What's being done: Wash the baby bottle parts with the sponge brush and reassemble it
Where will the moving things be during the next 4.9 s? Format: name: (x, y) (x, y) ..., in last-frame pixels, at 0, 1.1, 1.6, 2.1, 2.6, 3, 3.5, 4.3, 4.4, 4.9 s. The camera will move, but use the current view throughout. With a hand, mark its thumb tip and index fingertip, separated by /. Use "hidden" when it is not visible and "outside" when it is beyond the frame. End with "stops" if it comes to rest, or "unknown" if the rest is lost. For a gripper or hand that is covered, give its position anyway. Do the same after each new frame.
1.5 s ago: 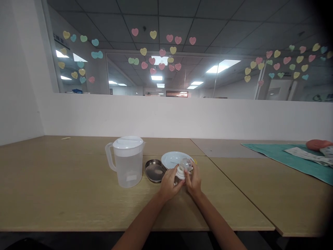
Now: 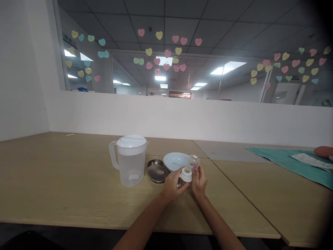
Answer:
white bottle collar ring: (187, 173) (182, 171) (182, 171) (182, 171) (184, 171) (185, 170) (185, 170) (202, 164) (202, 163) (206, 162)
translucent silicone nipple: (188, 167) (182, 167) (182, 166) (182, 167) (184, 167) (185, 167) (188, 167) (201, 165) (202, 165) (206, 163)
left hand: (188, 184)/(185, 169) (183, 181)/(180, 166) (183, 180)/(180, 167) (183, 181)/(179, 164) (184, 181)/(180, 165) (184, 181)/(181, 165) stops
right hand: (195, 169)/(193, 163) (190, 166)/(189, 160) (190, 166)/(184, 165) (181, 172)/(183, 169) (193, 168)/(191, 164) (194, 169)/(194, 162) (190, 170)/(186, 168) (197, 167)/(207, 162) (198, 165)/(208, 162) (202, 163)/(211, 161)

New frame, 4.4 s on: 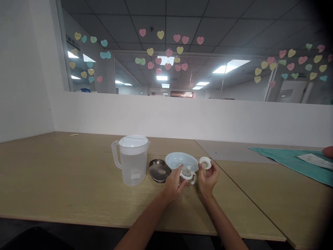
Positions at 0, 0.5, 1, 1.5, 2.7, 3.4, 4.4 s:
white bottle collar ring: (205, 163) (208, 162) (197, 162) (196, 163) (199, 167) stops
translucent silicone nipple: (204, 165) (208, 163) (198, 162) (199, 160) (201, 165) (201, 165) hidden
right hand: (201, 165)/(210, 162) (204, 162)/(213, 161) (195, 163)/(200, 160) (197, 162)/(196, 163) (194, 164)/(198, 165) (196, 164)/(197, 161) (195, 164)/(198, 162)

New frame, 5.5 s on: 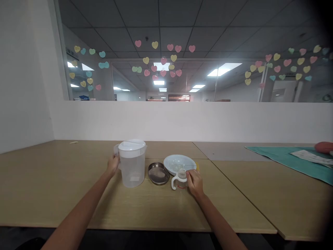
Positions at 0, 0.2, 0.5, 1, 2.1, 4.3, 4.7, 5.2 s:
translucent lidded water pitcher: (132, 163) (139, 163) (148, 159) (149, 156) (155, 160) (137, 160) stops
yellow sponge brush with green handle: (198, 170) (198, 170) (198, 170) (198, 170) (198, 170) hidden (198, 169) (202, 160)
left hand: (121, 154)/(122, 154) (125, 149)/(127, 156) (144, 139)/(142, 144) (155, 139)/(151, 140) (153, 139)/(150, 145) (177, 170)/(177, 171) (175, 161)/(175, 163) (171, 165)/(165, 159)

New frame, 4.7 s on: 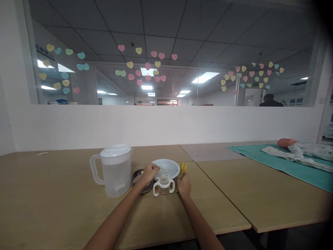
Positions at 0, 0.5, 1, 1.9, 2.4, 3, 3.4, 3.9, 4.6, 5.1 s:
translucent silicone nipple: (155, 167) (149, 171) (149, 171) (149, 174) (148, 171) (147, 168) (143, 166) (140, 166) (144, 177) hidden
yellow sponge brush with green handle: (183, 174) (186, 164) (180, 163) (165, 172) (167, 167) (166, 173) (166, 175) (174, 160) (173, 165) (172, 167)
left hand: (160, 168)/(159, 170) (155, 172)/(150, 166) (152, 170)/(151, 170) (153, 172)/(155, 173) (151, 171)/(152, 170) (149, 170)/(150, 169) (144, 168)/(145, 168) (140, 169)/(140, 166) (146, 176)/(147, 178) (148, 174)/(150, 174)
right hand: (180, 178)/(182, 174) (185, 171)/(186, 170) (181, 173)/(181, 168) (175, 177)/(172, 175) (178, 173)/(175, 170) (179, 177)/(174, 175) (180, 178)/(175, 176) (182, 171)/(179, 167) (180, 169)/(180, 168) (179, 170)/(178, 168)

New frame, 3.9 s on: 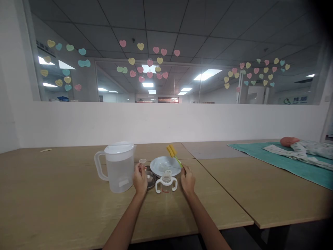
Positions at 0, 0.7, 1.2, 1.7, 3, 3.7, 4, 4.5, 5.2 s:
clear dome bottle cap: (164, 167) (164, 167) hidden hidden (158, 170) (154, 169) (152, 168) (152, 172) (151, 173)
translucent silicone nipple: (143, 162) (146, 173) hidden hidden (139, 183) stops
yellow sponge brush with green handle: (176, 158) (176, 162) (174, 164) (171, 169) (172, 170) (171, 169) (172, 166) (167, 171) (167, 175)
left hand: (143, 166)/(143, 163) (148, 173)/(149, 175) (151, 171)/(152, 170) (153, 171)/(155, 172) (159, 174)/(161, 170) (156, 172)/(155, 163) (154, 171)/(152, 163) (155, 174)/(153, 163) (152, 169)/(154, 167)
right hand: (184, 168)/(181, 164) (183, 166)/(182, 165) (182, 167)/(181, 165) (183, 167)/(181, 165) (185, 168)/(183, 168) (186, 167)/(185, 168) (188, 167)/(188, 167) (183, 168)/(183, 168) (179, 168)/(179, 169)

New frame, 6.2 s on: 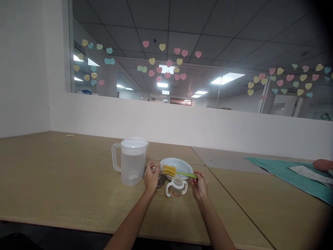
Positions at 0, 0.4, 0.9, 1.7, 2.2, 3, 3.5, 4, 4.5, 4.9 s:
clear dome bottle cap: (157, 170) (153, 170) (150, 167) hidden hidden (152, 171) stops
yellow sponge brush with green handle: (178, 173) (181, 169) (185, 170) (187, 170) (191, 172) (189, 171) (188, 172) (190, 171) (191, 171) (188, 167)
right hand: (195, 172)/(195, 172) (198, 171)/(198, 172) (201, 171)/(202, 172) (205, 170)/(200, 174) (201, 173)/(195, 175) (196, 171)/(191, 172) (201, 170)/(195, 174) (204, 170)/(197, 174) (206, 171)/(200, 174) (210, 171)/(203, 176)

